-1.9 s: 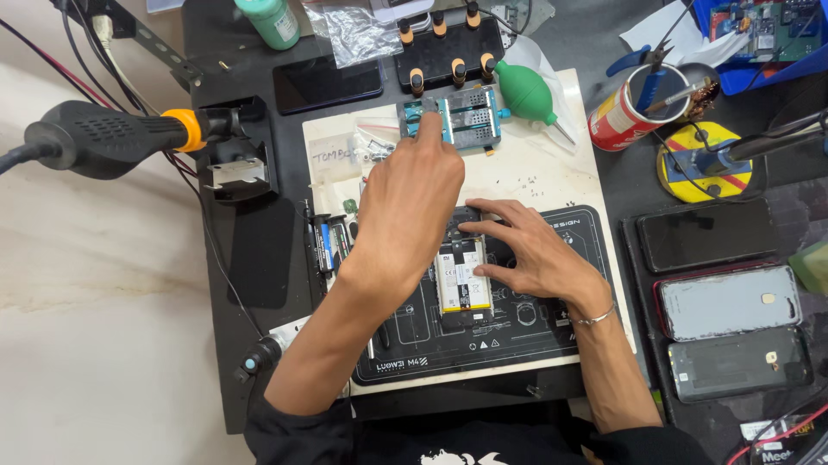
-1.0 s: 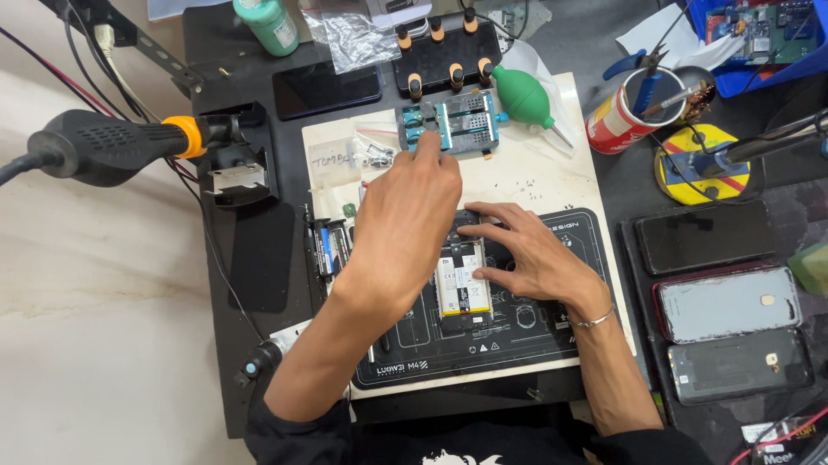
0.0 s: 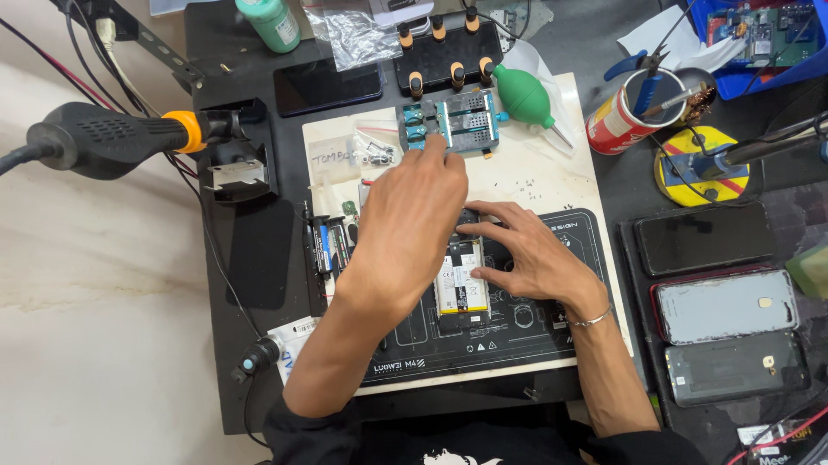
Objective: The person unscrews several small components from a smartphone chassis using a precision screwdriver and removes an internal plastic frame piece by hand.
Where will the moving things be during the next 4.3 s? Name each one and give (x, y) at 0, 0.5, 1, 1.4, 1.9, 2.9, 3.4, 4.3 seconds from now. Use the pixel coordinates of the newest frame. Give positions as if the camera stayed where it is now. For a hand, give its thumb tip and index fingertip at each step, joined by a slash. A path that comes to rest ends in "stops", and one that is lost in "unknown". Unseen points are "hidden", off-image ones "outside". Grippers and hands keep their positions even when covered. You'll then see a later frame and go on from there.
left hand: (426, 208)/(439, 182) (421, 199)/(441, 161) (432, 183)/(434, 151) (429, 185)/(432, 150) (444, 178)/(434, 151) (445, 170)/(415, 155) (443, 176)/(426, 160) (419, 191)/(430, 174)

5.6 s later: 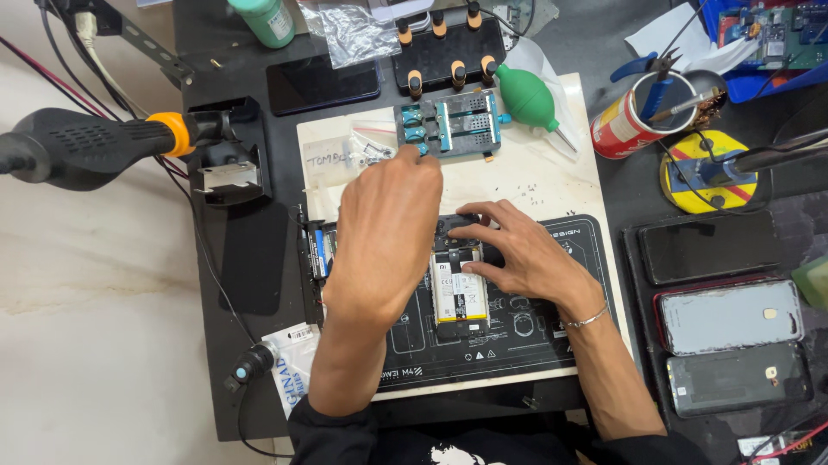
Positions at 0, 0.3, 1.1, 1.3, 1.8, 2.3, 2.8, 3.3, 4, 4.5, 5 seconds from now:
left hand: (404, 210)/(416, 184) (430, 203)/(443, 173) (416, 196)/(423, 183) (417, 207)/(426, 176) (420, 215)/(429, 181) (419, 195)/(420, 178) (414, 198)/(418, 185) (407, 209)/(412, 197) (414, 208)/(420, 178) (403, 205)/(411, 182) (400, 193)/(400, 187)

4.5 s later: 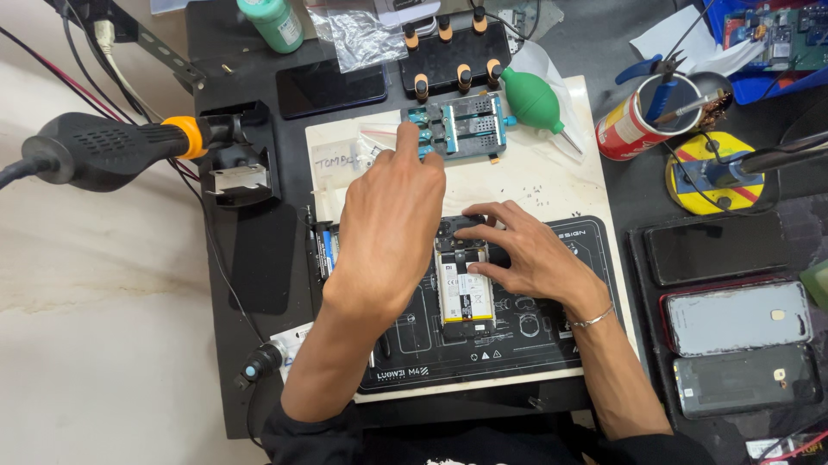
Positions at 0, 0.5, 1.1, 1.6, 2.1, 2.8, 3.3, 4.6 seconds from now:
black precision screwdriver with blue band: hidden (429, 211) (418, 190) (441, 186) (448, 175) (447, 174) (443, 174) (405, 201)
left hand: (409, 204)/(417, 181) (406, 192)/(406, 186) (399, 189)/(395, 181) (411, 182)/(420, 176) (423, 175)/(428, 166) (422, 174)/(427, 165) (419, 172)/(422, 163) (392, 196)/(391, 188)
right hand: (470, 274)/(457, 236) (470, 275)/(458, 235) (512, 220)/(514, 200) (520, 213)/(517, 190) (507, 219)/(496, 187) (504, 217)/(498, 189) (502, 218)/(498, 191) (475, 267)/(471, 215)

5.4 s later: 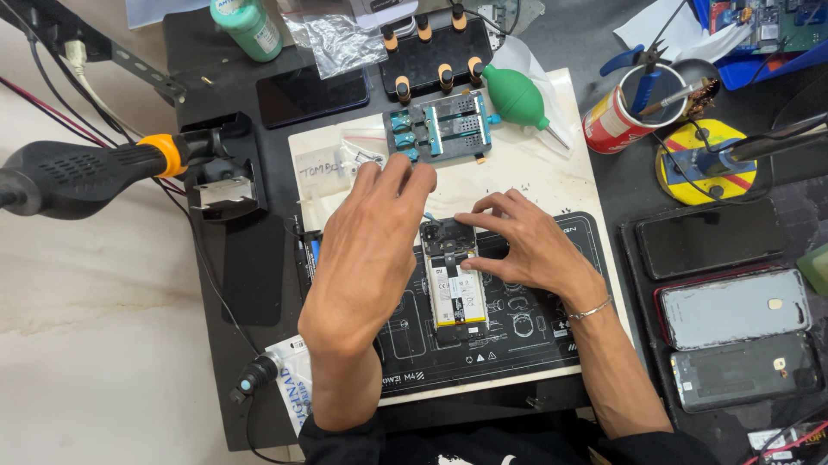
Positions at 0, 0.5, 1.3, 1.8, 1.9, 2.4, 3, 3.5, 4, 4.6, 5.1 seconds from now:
left hand: (395, 233)/(423, 189) (404, 233)/(434, 195) (449, 221)/(447, 204) (447, 235)/(447, 206) (447, 225)/(449, 205) (444, 221)/(443, 196) (443, 209)/(442, 193) (448, 215)/(447, 197) (446, 210)/(448, 198) (442, 207)/(442, 185) (443, 210)/(442, 196)
right hand: (465, 270)/(458, 219) (466, 270)/(458, 220) (466, 270)/(468, 221) (465, 271)/(467, 222) (467, 270)/(467, 222) (467, 271)/(466, 223) (465, 293)/(465, 221) stops

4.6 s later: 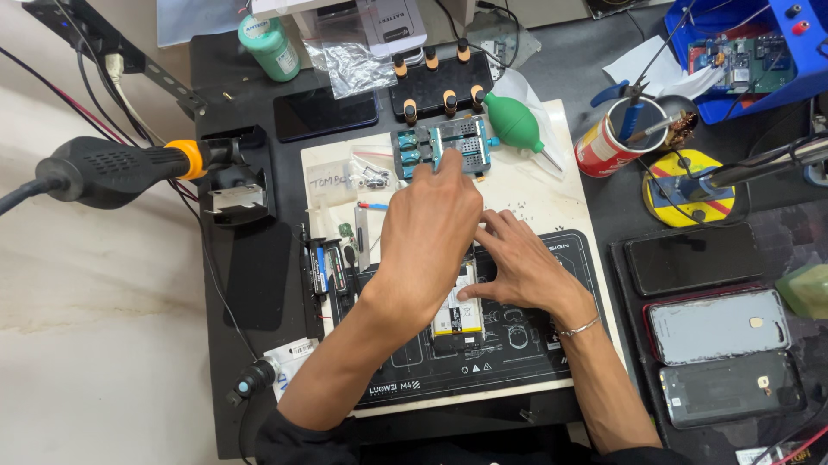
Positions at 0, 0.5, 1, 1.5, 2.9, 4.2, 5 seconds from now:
left hand: (443, 216)/(444, 196) (443, 218)/(443, 206) (448, 221)/(448, 201) (439, 234)/(442, 206) (443, 216)/(445, 197) (446, 220)/(446, 194) (440, 216)/(442, 197)

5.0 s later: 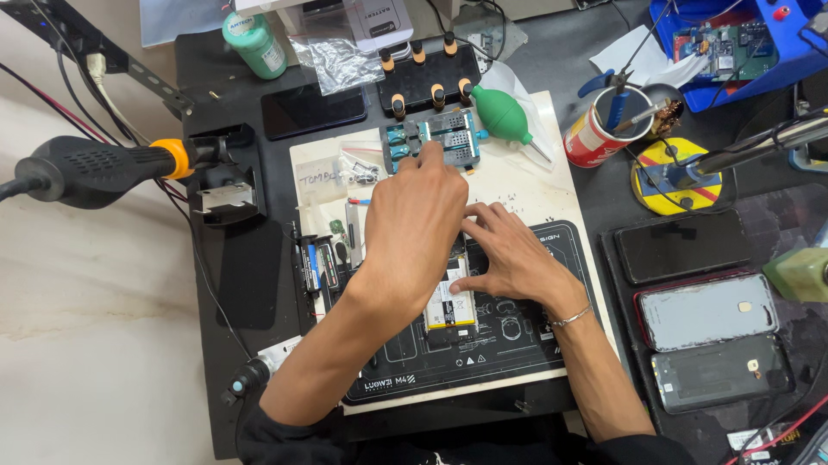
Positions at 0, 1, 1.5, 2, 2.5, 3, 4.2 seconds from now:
left hand: (431, 207)/(432, 189) (423, 213)/(422, 194) (420, 225)/(424, 190) (435, 219)/(440, 189) (418, 223)/(426, 186) (407, 219)/(413, 191) (384, 211)/(392, 208)
right hand: (454, 299)/(453, 224) (453, 298)/(450, 221) (454, 298)/(450, 224) (452, 297)/(451, 221) (451, 297)/(449, 218) (451, 296)/(445, 219) (477, 236)/(480, 211)

